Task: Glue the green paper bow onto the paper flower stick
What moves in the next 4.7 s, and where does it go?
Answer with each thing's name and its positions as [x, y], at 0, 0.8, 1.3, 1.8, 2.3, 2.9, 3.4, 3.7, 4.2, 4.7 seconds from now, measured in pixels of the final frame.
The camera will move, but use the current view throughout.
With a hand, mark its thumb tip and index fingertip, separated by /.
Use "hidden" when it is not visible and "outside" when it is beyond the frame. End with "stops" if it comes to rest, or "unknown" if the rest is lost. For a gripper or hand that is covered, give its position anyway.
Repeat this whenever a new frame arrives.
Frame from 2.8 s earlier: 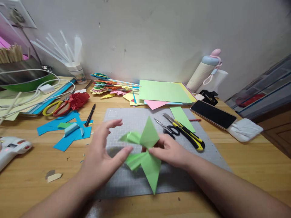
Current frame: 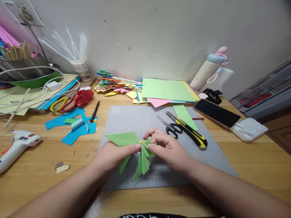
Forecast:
green paper bow: [138, 149] [136, 143] [137, 145] [138, 143] [136, 142] [136, 142] [136, 141] [136, 141] [139, 144] [150, 142]
left hand: [142, 145]/[140, 139] [138, 137]/[135, 141] [140, 142]/[140, 140] [141, 141]/[140, 141] [137, 138]/[138, 139] [139, 137]/[138, 137] [138, 136]/[136, 138] [136, 136]/[134, 140] [141, 140]/[141, 144] [122, 130]/[131, 119]
right hand: [148, 147]/[155, 153] [147, 141]/[145, 138] [145, 142]/[145, 141] [146, 143]/[141, 131] [148, 139]/[141, 140] [149, 136]/[142, 141] [148, 137]/[149, 145] [147, 139]/[154, 149] [145, 143]/[146, 143] [153, 133]/[151, 139]

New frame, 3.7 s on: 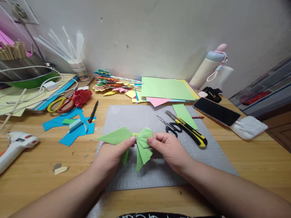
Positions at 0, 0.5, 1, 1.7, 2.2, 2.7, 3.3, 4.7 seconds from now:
green paper bow: [135, 141] [138, 144] [149, 142] [149, 162] [149, 161] [150, 157] [148, 155] [146, 145]
left hand: [135, 136]/[133, 140] [140, 140]/[140, 144] [120, 131]/[130, 119] [134, 164]/[140, 162] [124, 189]/[146, 154] [135, 163]/[132, 165] [141, 152]/[129, 157] [139, 142]/[134, 131]
right hand: [146, 139]/[153, 149] [144, 143]/[145, 143] [152, 133]/[150, 139] [149, 149]/[145, 157] [148, 146]/[147, 153] [148, 145]/[146, 152] [146, 145]/[146, 150] [147, 139]/[147, 142]

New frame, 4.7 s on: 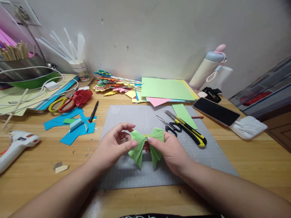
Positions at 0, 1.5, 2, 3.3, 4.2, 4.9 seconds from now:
green paper bow: [145, 144] [146, 143] [147, 141] [146, 145] [143, 140] [138, 131]
left hand: [138, 141]/[134, 130] [137, 137]/[134, 145] [136, 135]/[136, 137] [136, 137]/[130, 144] [138, 136]/[133, 143] [133, 129]/[131, 134]
right hand: [147, 138]/[147, 141] [146, 143]/[146, 146] [147, 140]/[148, 145] [145, 141]/[145, 146] [146, 135]/[143, 138] [148, 126]/[144, 130]

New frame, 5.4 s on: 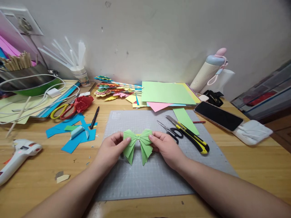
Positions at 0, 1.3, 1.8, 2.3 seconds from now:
green paper bow: [138, 142] [143, 150] [138, 148] [138, 148]
white hot glue gun: [21, 153] [21, 153] [21, 153] [96, 153]
right hand: [147, 135]/[144, 140] [145, 142]/[147, 130] [151, 141]/[149, 129] [139, 188]/[127, 169]

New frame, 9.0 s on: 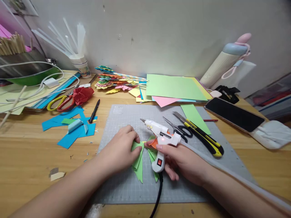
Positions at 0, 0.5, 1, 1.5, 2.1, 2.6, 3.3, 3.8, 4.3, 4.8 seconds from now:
green paper bow: [142, 154] [143, 159] [144, 161] [143, 157] [143, 150] [139, 152] [139, 155] stops
white hot glue gun: [163, 138] [164, 139] [164, 140] [166, 139] [173, 142] [168, 151] stops
long translucent glue stick: [234, 174] [237, 176] [237, 175] [237, 182] [225, 188] [233, 191] [228, 186] [225, 184] stops
left hand: [140, 146]/[140, 145] [139, 143]/[138, 149] [139, 147]/[137, 152] [143, 149]/[138, 147] [137, 133]/[134, 135] [134, 129]/[131, 130] [135, 131]/[133, 133] stops
right hand: [155, 144]/[146, 146] [156, 145]/[149, 148] [155, 146]/[148, 151] [158, 144]/[149, 146] [163, 152]/[157, 138] [162, 161]/[153, 151] [160, 161]/[151, 148] [159, 160]/[152, 154] [159, 159]/[152, 157] [159, 158]/[151, 154]

